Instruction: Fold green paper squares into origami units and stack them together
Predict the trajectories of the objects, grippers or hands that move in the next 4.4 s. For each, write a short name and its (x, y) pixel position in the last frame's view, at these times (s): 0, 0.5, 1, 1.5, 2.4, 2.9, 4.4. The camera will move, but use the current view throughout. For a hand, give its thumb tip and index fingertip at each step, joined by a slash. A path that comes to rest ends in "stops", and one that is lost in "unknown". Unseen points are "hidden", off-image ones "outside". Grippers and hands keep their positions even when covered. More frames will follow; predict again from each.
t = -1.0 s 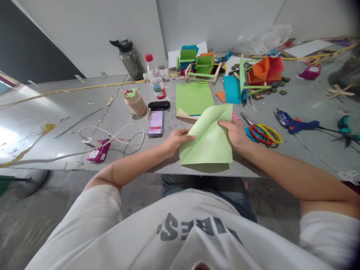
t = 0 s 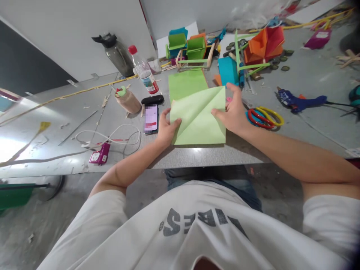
light green paper square: (199, 118) (196, 108) (197, 104) (190, 105) (186, 142) (189, 159) (192, 154)
left hand: (184, 117)/(175, 111) (170, 125)/(173, 112) (175, 115)/(172, 117) (173, 114)/(167, 123) (179, 138)/(186, 130) (196, 153)/(191, 152) (202, 143)/(192, 149)
right hand: (208, 112)/(218, 89) (219, 115)/(213, 105) (211, 107)/(213, 113) (204, 116)/(208, 109) (197, 133)/(200, 123) (191, 139)/(197, 139) (192, 135)/(199, 137)

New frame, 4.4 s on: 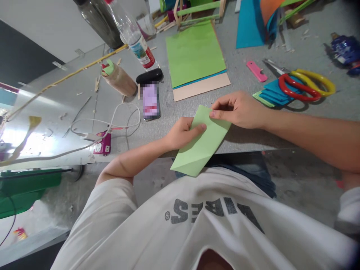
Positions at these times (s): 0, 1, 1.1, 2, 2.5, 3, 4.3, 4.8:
light green paper square: (201, 141) (198, 128) (197, 128) (192, 118) (187, 110) (166, 92) (216, 79) (218, 118)
left hand: (213, 127)/(201, 135) (199, 106)/(194, 118) (199, 106)/(194, 118) (186, 98)/(186, 110) (178, 89)/(178, 102) (150, 75)/(154, 83) (199, 119)/(196, 97) (182, 106)/(188, 104)
right hand: (201, 119)/(209, 119) (204, 98)/(221, 111) (203, 98)/(224, 112) (195, 125)/(218, 125) (196, 134)/(213, 132) (199, 136)/(211, 134) (219, 78)/(222, 76) (217, 130)/(215, 125)

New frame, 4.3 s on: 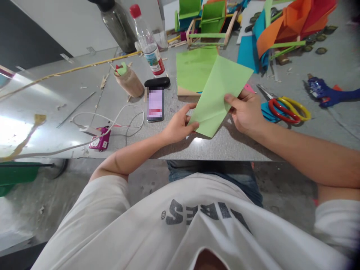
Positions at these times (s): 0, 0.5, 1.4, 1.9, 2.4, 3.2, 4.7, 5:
light green paper square: (218, 94) (217, 127) (201, 137) (201, 129) stops
left hand: (200, 127)/(199, 107) (185, 113)/(191, 112) (201, 133)/(205, 120) (202, 140)/(202, 110) (200, 143)/(203, 111) stops
right hand: (221, 94)/(223, 92) (216, 138)/(215, 133) (205, 149)/(205, 146) (202, 138)/(197, 109) (206, 135)/(200, 108) (207, 142)/(196, 116) (212, 126)/(207, 119) (207, 114)/(207, 107)

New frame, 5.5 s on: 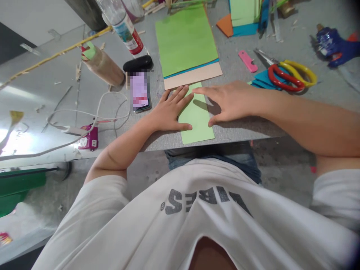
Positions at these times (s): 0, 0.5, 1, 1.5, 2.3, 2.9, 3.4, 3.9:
light green paper square: (195, 113) (192, 115) (189, 111) (200, 102) (194, 109) (194, 110) (201, 115) (196, 113)
left hand: (192, 131)/(194, 94) (192, 132)/(193, 96) (168, 108)/(189, 110) (197, 112)/(192, 100) (190, 95)/(186, 101) (190, 95)/(187, 101) (185, 96)/(183, 96) (187, 103)/(181, 100)
right hand: (206, 124)/(192, 91) (208, 145)/(196, 125) (203, 119)/(204, 119) (204, 84)/(213, 82) (193, 95)/(204, 101) (192, 107)/(199, 102) (200, 93)/(203, 92) (195, 101)/(199, 95)

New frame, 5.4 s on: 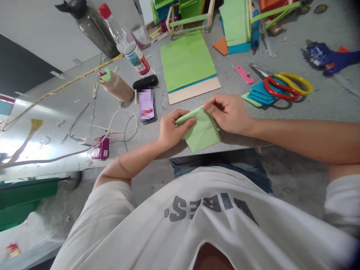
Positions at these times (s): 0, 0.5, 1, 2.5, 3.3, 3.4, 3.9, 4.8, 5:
light green paper square: (200, 128) (201, 131) (192, 116) (197, 119) (198, 120) (199, 121) (197, 124) (198, 140) (200, 142)
left hand: (198, 119)/(191, 118) (196, 118)/(192, 119) (185, 109)/(177, 107) (195, 127)/(194, 122) (192, 123)/(190, 118) (191, 123)/(190, 118) (191, 120)/(188, 118) (195, 116)/(195, 123) (182, 109)/(194, 124)
right hand: (197, 108)/(205, 114) (195, 112)/(204, 114) (202, 112)/(199, 105) (202, 116)/(204, 110) (205, 112)/(205, 111) (205, 113)/(205, 109) (201, 119)/(201, 112) (199, 126)/(196, 114) (196, 124)/(198, 120)

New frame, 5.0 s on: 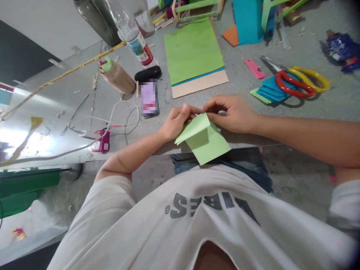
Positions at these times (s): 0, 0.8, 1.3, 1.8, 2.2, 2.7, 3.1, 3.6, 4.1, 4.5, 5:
light green paper square: (204, 139) (200, 115) (200, 120) (201, 119) (202, 128) (201, 120) (203, 121) (207, 123) (207, 120) (206, 120) (202, 117)
left hand: (186, 103)/(198, 120) (189, 104)/(189, 102) (190, 102)/(188, 102) (193, 105)/(193, 104) (190, 106)/(191, 105) (186, 110)/(190, 112) (183, 114)/(191, 116) (187, 117)/(192, 120) (192, 114)/(191, 110) (188, 113)/(189, 115) (195, 111)/(182, 96)
right hand: (200, 120)/(203, 115) (206, 101)/(217, 96) (205, 102)/(215, 96) (204, 101)/(212, 100) (209, 99)/(210, 100) (212, 99)/(211, 106) (207, 106)/(210, 89) (210, 97)/(212, 103) (211, 96)/(216, 103) (213, 100)/(215, 109) (213, 99)/(211, 108)

